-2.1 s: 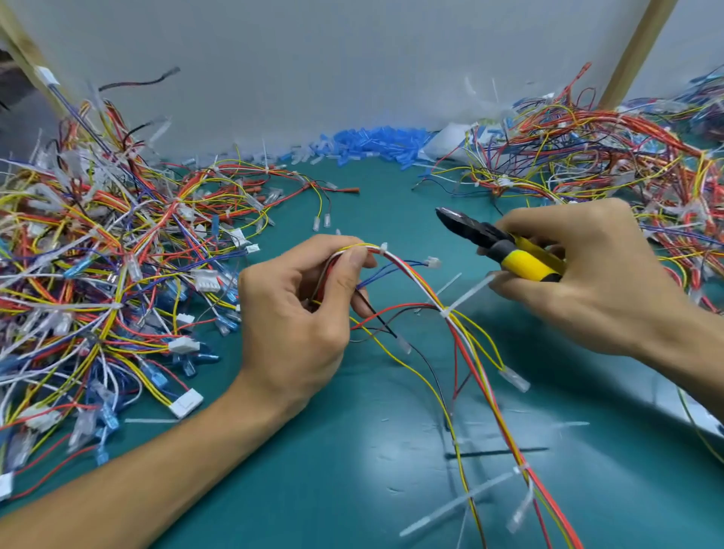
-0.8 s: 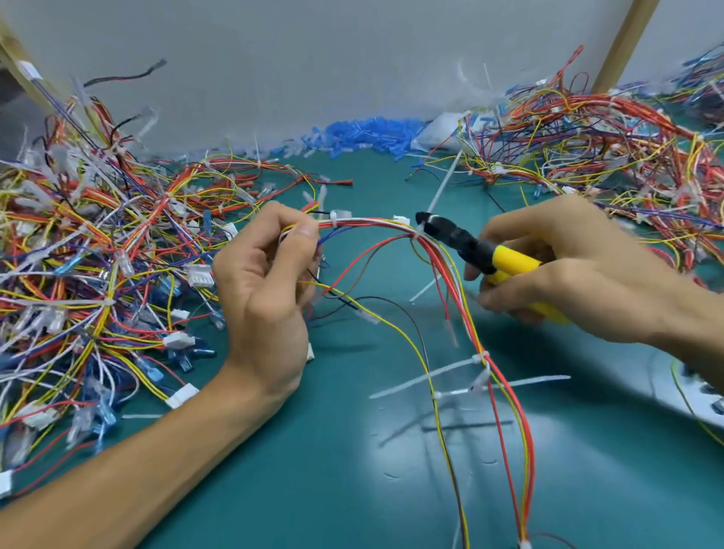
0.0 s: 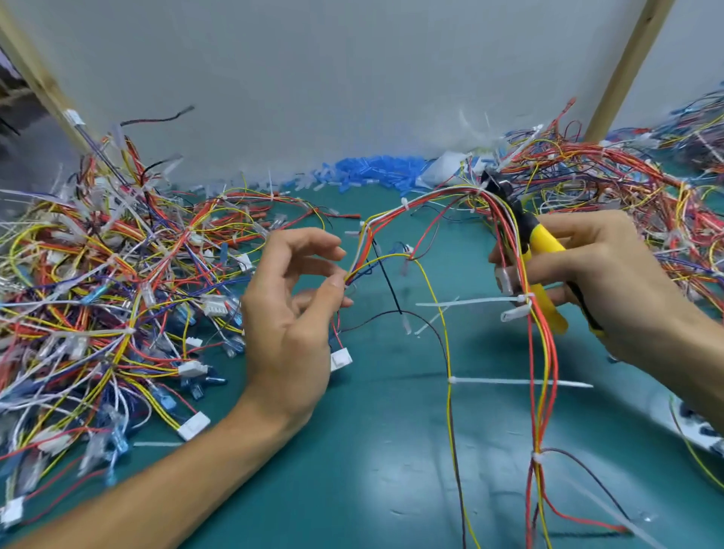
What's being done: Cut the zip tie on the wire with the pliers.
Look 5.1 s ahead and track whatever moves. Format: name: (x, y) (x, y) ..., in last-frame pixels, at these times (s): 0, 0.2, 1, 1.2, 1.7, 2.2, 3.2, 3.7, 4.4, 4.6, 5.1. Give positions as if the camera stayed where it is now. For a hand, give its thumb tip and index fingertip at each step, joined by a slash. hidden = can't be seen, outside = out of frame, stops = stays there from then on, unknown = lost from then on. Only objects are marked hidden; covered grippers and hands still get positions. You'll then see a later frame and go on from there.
yellow and black cutting pliers: (536, 240) (544, 230) (538, 227) (485, 289) (476, 298) (470, 298) (472, 298) (470, 301) (473, 291) (471, 294) (487, 282)
multicolored wire harness with zip ties: (492, 215) (505, 210) (508, 226) (430, 322) (415, 338) (391, 352) (368, 358) (369, 363) (377, 372) (374, 379) (370, 384)
left hand: (340, 277)/(336, 248) (342, 284)/(341, 253) (372, 293)/(378, 264) (404, 298)/(392, 231) (404, 324)/(410, 274) (405, 324)/(416, 295) (402, 319)/(414, 312) (406, 327)/(377, 334) (405, 293)/(410, 318) (400, 288)/(387, 327) (402, 295)/(381, 329)
right hand: (503, 283)/(503, 269) (506, 271)/(509, 257) (514, 261)/(514, 254) (489, 299)/(470, 294) (485, 320)/(475, 311) (474, 337)/(476, 324) (483, 332)/(475, 316) (472, 335)/(473, 318) (477, 336)/(466, 313) (470, 340)/(462, 317) (475, 325)/(476, 310)

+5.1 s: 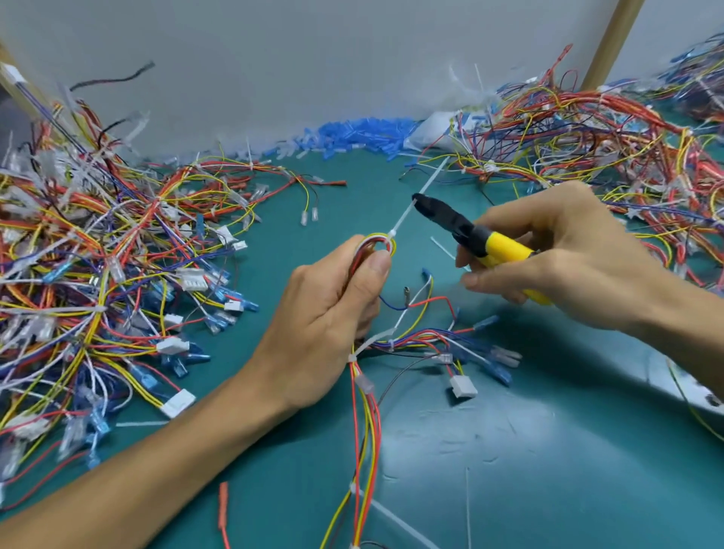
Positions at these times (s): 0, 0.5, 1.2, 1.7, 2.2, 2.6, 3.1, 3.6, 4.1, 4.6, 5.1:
yellow and black cutting pliers: (480, 240) (473, 252) (473, 253) (471, 258) (465, 250) (475, 240) (451, 271) (459, 277) stops
multicolored wire harness with zip ties: (358, 351) (335, 353) (334, 349) (333, 357) (329, 358) (362, 345) (369, 356) (375, 366) (378, 364) (376, 373) (377, 371)
left hand: (388, 257)/(368, 294) (379, 250)/(337, 308) (372, 251)/(331, 308) (370, 263)/(327, 318) (360, 251)/(317, 308) (384, 253)/(351, 309) (392, 260)/(368, 311) (399, 272)/(380, 311) (403, 276)/(377, 317) (410, 285)/(382, 319) (409, 284)/(380, 323)
right hand: (467, 285)/(468, 271) (470, 287)/(461, 273) (469, 286)/(462, 272) (471, 280)/(462, 265) (452, 286)/(451, 259) (464, 278)/(459, 259) (440, 306)/(435, 291) (462, 288)/(441, 277) (453, 302)/(460, 298) (462, 308)/(485, 298) (471, 297)/(458, 298)

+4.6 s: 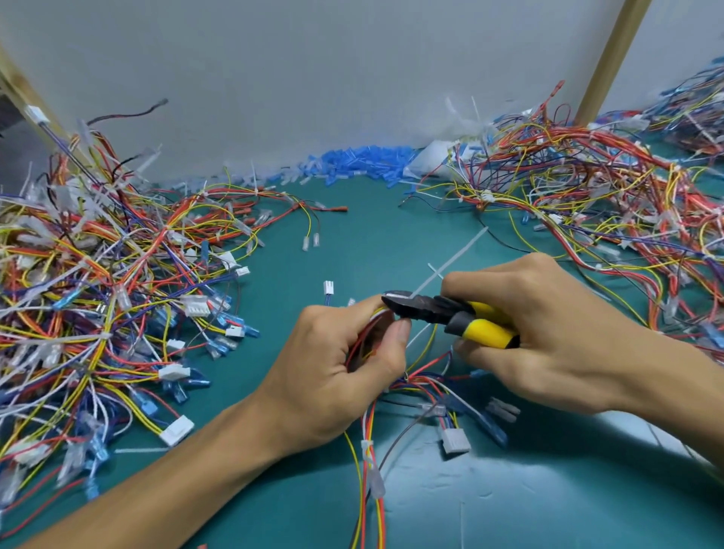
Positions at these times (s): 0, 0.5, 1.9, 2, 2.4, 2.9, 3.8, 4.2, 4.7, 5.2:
yellow and black cutting pliers: (459, 317) (456, 314) (457, 320) (460, 320) (457, 316) (459, 326) (459, 332) (460, 337) (464, 343) (466, 340)
multicolored wire harness with zip ties: (371, 405) (372, 402) (379, 416) (380, 416) (379, 417) (381, 423) (378, 430) (376, 442) (374, 448) (375, 453)
left hand: (405, 317)/(378, 351) (404, 316)/(376, 354) (410, 323)/(388, 356) (410, 326)/(386, 357) (410, 324)/(379, 358) (413, 333)/(389, 363) (415, 343)/(383, 366) (416, 343)/(380, 370) (418, 357)/(381, 378) (416, 347)/(378, 375)
right hand: (457, 339)/(479, 330) (464, 331)/(452, 330) (456, 332)/(465, 332) (455, 333)/(465, 334) (447, 328)/(458, 328) (454, 340)/(478, 341) (470, 343)/(478, 332) (476, 349)/(490, 340) (473, 353)/(483, 345) (482, 350)/(490, 342)

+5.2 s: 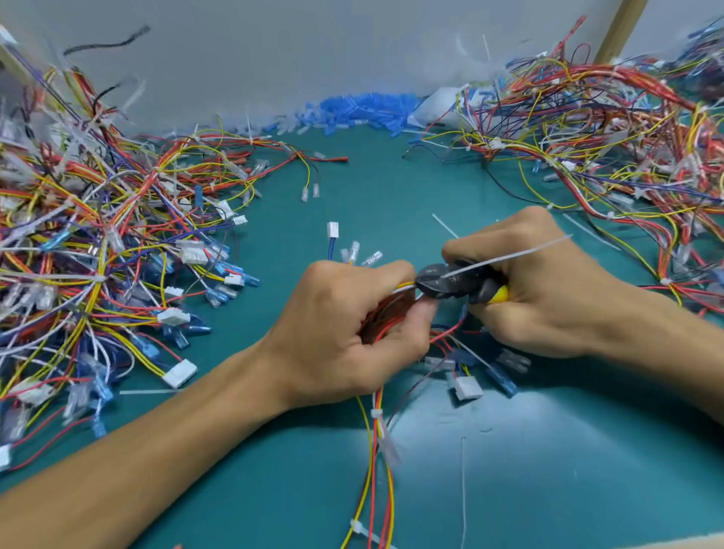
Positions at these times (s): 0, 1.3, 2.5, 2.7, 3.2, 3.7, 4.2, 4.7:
yellow and black cutting pliers: (473, 284) (469, 274) (474, 282) (470, 277) (472, 277) (474, 281) (478, 256) (497, 244)
multicolored wire harness with zip ties: (379, 391) (391, 373) (396, 376) (393, 373) (395, 370) (395, 370) (389, 345) (372, 303)
left hand: (423, 288)/(383, 318) (422, 273)/(406, 295) (423, 276)/(401, 295) (420, 269)/(404, 281) (423, 269)/(396, 292) (423, 275)/(396, 300) (407, 254)/(383, 291) (352, 199)/(359, 241)
right hand: (489, 295)/(499, 284) (485, 297)/(476, 284) (496, 295)/(496, 284) (493, 295)/(482, 277) (495, 298)/(491, 282) (502, 297)/(502, 290) (495, 278)/(510, 267) (500, 269)/(518, 247)

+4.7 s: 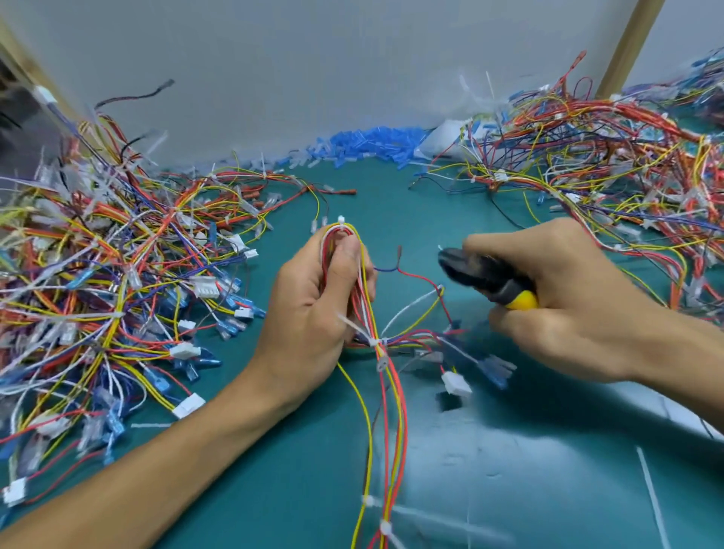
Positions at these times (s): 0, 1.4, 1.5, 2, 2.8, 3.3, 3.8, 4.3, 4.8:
yellow and black cutting pliers: (498, 283) (591, 222) (591, 214) (529, 238) (483, 289) (473, 304) (472, 308) (481, 289) (551, 217)
multicolored wire harness with zip ties: (376, 340) (422, 196) (415, 200) (425, 262) (426, 296) (437, 310) (434, 313) (418, 277) (415, 275)
left hand: (355, 239)/(362, 278) (333, 275)/(315, 226) (339, 280)/(313, 220) (390, 264)/(392, 261) (402, 280)/(387, 297) (409, 285)/(386, 298) (407, 283)/(380, 299) (382, 254)/(371, 268) (369, 258)/(360, 278)
right hand: (502, 307)/(518, 287) (551, 176)/(537, 183) (534, 182)/(511, 176) (455, 272)/(459, 267) (471, 302)/(491, 292) (467, 317)/(481, 303) (483, 326)/(486, 308) (483, 300)/(504, 312) (490, 190)/(507, 222)

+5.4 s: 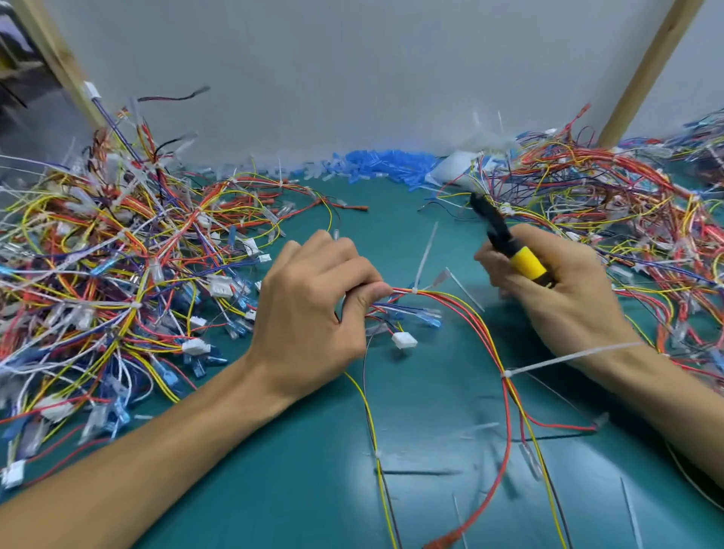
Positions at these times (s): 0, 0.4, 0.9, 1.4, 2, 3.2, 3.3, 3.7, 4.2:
yellow and black cutting pliers: (515, 249) (485, 297) (495, 274) (521, 255) (489, 282) (472, 289) (472, 294) (478, 302) (491, 274)
multicolored wire harness with zip ties: (419, 293) (409, 288) (413, 280) (411, 282) (403, 282) (400, 282) (398, 281) (392, 277) (411, 291)
left hand: (377, 274)/(367, 292) (375, 271)/(365, 291) (370, 264)/(363, 286) (372, 264)/(363, 285) (354, 258)/(353, 282) (352, 252)/(354, 279) (350, 251)/(350, 277) (349, 253)/(349, 277) (369, 270)/(364, 291)
right hand: (485, 257)/(491, 270) (489, 307)/(508, 298) (492, 291)/(516, 292) (522, 261)/(535, 264) (504, 292)/(504, 284) (482, 301)/(497, 295) (477, 305)/(499, 304) (477, 320)/(499, 330) (491, 287)/(497, 278)

